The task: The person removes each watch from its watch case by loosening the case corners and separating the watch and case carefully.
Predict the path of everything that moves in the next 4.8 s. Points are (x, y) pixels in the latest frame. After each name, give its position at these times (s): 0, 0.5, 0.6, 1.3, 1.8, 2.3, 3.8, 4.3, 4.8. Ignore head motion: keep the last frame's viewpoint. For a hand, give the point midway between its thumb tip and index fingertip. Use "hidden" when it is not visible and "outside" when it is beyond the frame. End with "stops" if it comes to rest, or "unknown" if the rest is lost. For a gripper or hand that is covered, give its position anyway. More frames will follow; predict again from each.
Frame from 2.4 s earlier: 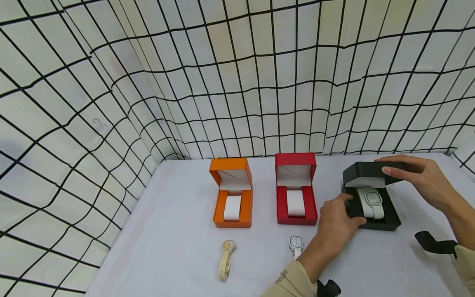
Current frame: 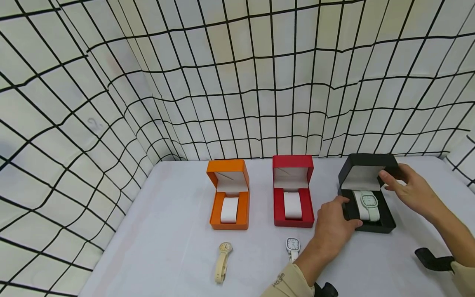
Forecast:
pale green wristwatch: (370, 202) (370, 202) (370, 202) (370, 202) (370, 201) (371, 204) (373, 206) (375, 203) (378, 197)
right hand: (373, 171) (376, 183) (374, 185) (359, 193) (353, 198) (352, 202) (354, 203) (356, 200) (359, 194)

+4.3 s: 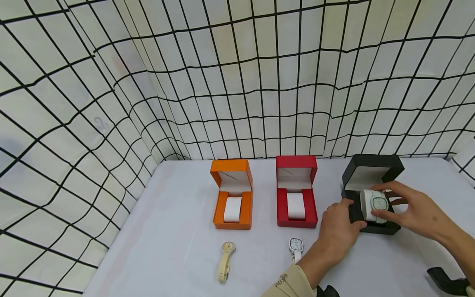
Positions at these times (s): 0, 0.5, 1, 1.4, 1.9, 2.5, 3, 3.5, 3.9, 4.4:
pale green wristwatch: (379, 204) (383, 198) (386, 197) (385, 198) (380, 200) stops
left hand: (351, 212) (350, 212) (345, 205) (352, 190) (359, 190) (358, 193) stops
right hand: (360, 201) (363, 195) (367, 192) (365, 193) (362, 200) stops

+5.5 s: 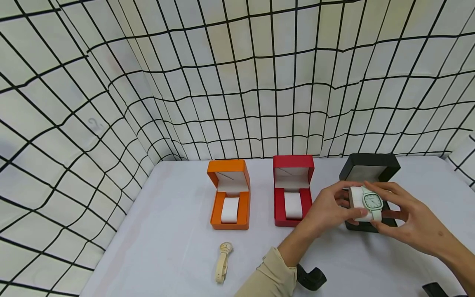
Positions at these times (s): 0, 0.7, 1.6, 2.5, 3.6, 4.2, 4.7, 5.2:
pale green wristwatch: (373, 202) (372, 205) (380, 197) (386, 203) (380, 219) (377, 228) (376, 234) (374, 238)
white watch cushion: (364, 204) (363, 205) (361, 202) (358, 201) stops
left hand: (354, 198) (353, 199) (351, 197) (348, 195) (346, 195) stops
right hand: (355, 203) (362, 201) (368, 193) (376, 198) (368, 213) (364, 221) (363, 226) (363, 229)

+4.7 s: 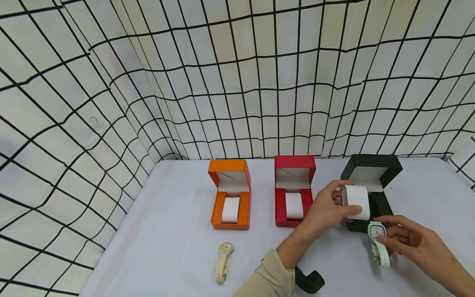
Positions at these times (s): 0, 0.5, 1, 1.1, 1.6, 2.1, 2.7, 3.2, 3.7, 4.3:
pale green wristwatch: (378, 235) (376, 239) (374, 247) (375, 249) stops
white watch cushion: (356, 202) (356, 202) (357, 203) (357, 203) (358, 205) (357, 205) (360, 205) (365, 206) (371, 210) (374, 208)
left hand: (346, 196) (345, 196) (346, 197) (346, 197) (347, 199) (347, 198) (350, 199) (354, 199) (359, 203) (355, 204)
right hand: (365, 227) (364, 231) (363, 242) (363, 243) (361, 246) (360, 246) (361, 243) (372, 222) (371, 213) (373, 212)

